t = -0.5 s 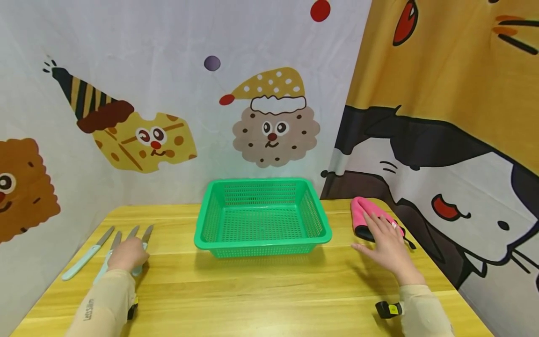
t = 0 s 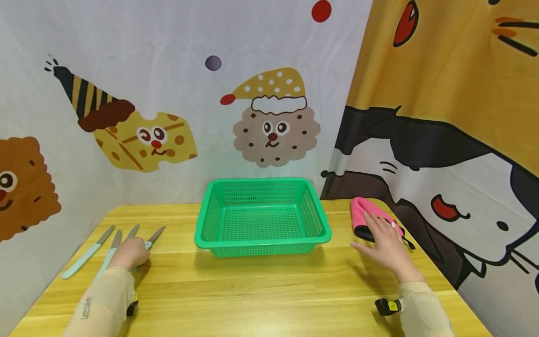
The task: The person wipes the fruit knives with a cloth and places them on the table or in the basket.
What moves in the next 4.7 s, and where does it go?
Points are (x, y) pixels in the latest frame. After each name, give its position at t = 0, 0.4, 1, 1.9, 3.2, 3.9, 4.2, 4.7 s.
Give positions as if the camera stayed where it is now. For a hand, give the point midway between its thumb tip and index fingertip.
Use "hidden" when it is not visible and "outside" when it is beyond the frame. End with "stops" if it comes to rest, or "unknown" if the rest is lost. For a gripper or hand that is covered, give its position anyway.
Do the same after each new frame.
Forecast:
mint-handled fruit knife: (149, 243) (150, 234) (152, 219) (203, 213) (239, 207) (247, 208) stops
pink cloth with black trim: (368, 214) (368, 214) (368, 214) (364, 215) (360, 214) (359, 222) (362, 226) (359, 193)
right hand: (359, 227) (364, 225) (367, 214) (364, 208) (360, 214) (356, 216) (358, 214) (359, 181)

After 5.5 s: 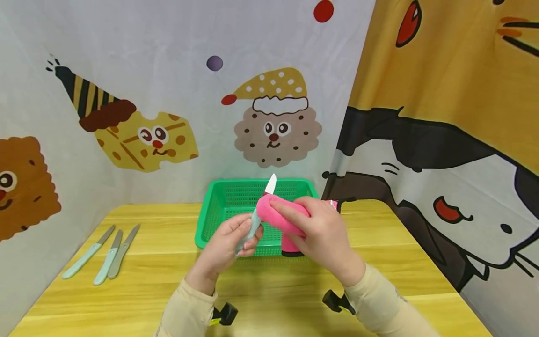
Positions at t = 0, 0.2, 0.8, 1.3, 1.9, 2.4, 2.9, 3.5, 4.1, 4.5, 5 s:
pink cloth with black trim: (286, 221) (278, 222) (286, 199) (294, 188) (276, 221) (282, 210) (293, 199) (286, 212) (279, 223) (286, 210) (302, 198)
right hand: (280, 215) (271, 218) (281, 194) (290, 183) (269, 215) (275, 206) (291, 191) (283, 207) (271, 217) (280, 205) (299, 191)

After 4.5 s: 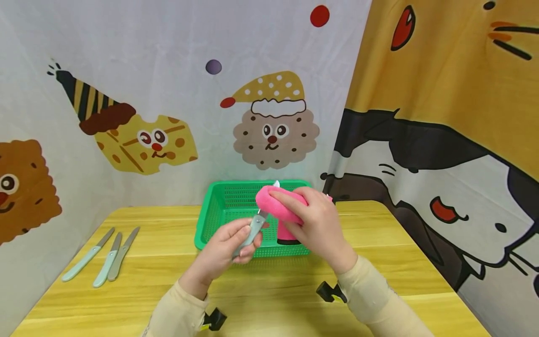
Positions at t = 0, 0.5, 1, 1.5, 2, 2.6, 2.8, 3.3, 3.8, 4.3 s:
mint-handled fruit knife: (259, 219) (256, 220) (245, 208) (237, 194) (241, 192) (254, 197) (271, 190) (280, 190) (259, 207) (253, 204)
pink cloth with black trim: (285, 211) (299, 199) (316, 200) (318, 204) (318, 208) (290, 222) (278, 222) (280, 218) (299, 210) (299, 214)
left hand: (261, 229) (258, 229) (248, 218) (239, 200) (237, 198) (248, 201) (256, 204) (260, 210) (255, 211) (248, 207)
right hand: (278, 205) (297, 191) (314, 189) (318, 194) (319, 200) (288, 214) (276, 215) (277, 210) (299, 201) (299, 207)

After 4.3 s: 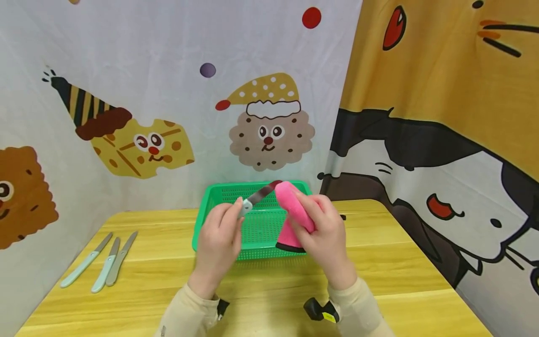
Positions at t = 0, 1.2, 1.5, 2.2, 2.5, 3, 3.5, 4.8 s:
mint-handled fruit knife: (248, 204) (250, 207) (249, 207) (248, 205) (268, 195) (255, 205) (256, 194) (257, 179)
pink cloth with black trim: (293, 213) (281, 214) (289, 208) (273, 222) (268, 225) (295, 211) (328, 210) (336, 242)
left hand: (243, 208) (247, 212) (245, 211) (245, 209) (249, 212) (250, 210) (253, 197) (253, 181)
right hand: (294, 206) (279, 205) (289, 199) (273, 213) (266, 215) (294, 201) (329, 200) (334, 229)

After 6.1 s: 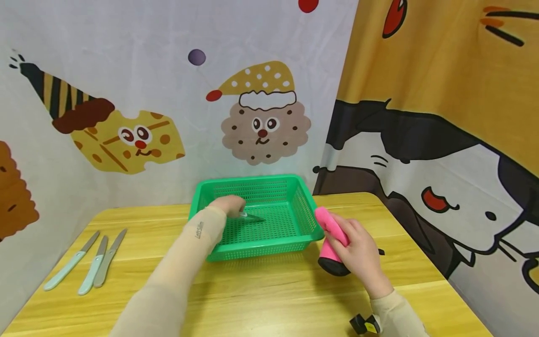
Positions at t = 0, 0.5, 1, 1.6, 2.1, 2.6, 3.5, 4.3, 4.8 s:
mint-handled fruit knife: (243, 214) (241, 221) (239, 226) stops
pink cloth with black trim: (333, 240) (332, 239) (332, 239) (328, 241) (327, 244) (326, 246) (321, 247) (313, 247) (310, 246)
left hand: (240, 216) (235, 220) (246, 206) (235, 175) (188, 187) (154, 216) (109, 252) unknown
right hand: (329, 228) (329, 227) (330, 228) (325, 230) (325, 232) (323, 234) (318, 236) (308, 236) (304, 235)

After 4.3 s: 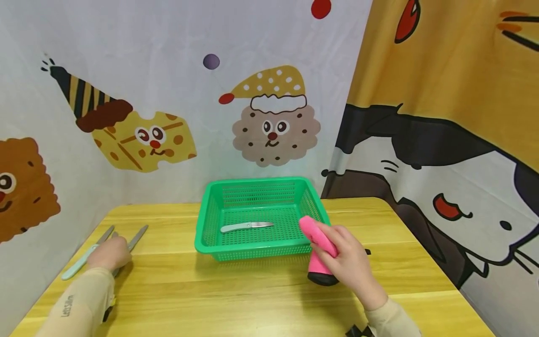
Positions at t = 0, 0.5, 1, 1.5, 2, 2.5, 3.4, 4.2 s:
grey-handled fruit knife: hidden hidden hidden (160, 200) (199, 197) (235, 202) (252, 216) (258, 214)
pink cloth with black trim: (320, 249) (317, 248) (311, 244) (315, 231) (309, 219) (291, 217) (275, 225) (282, 197)
right hand: (315, 238) (311, 237) (306, 233) (313, 222) (308, 210) (290, 208) (270, 219) (279, 190)

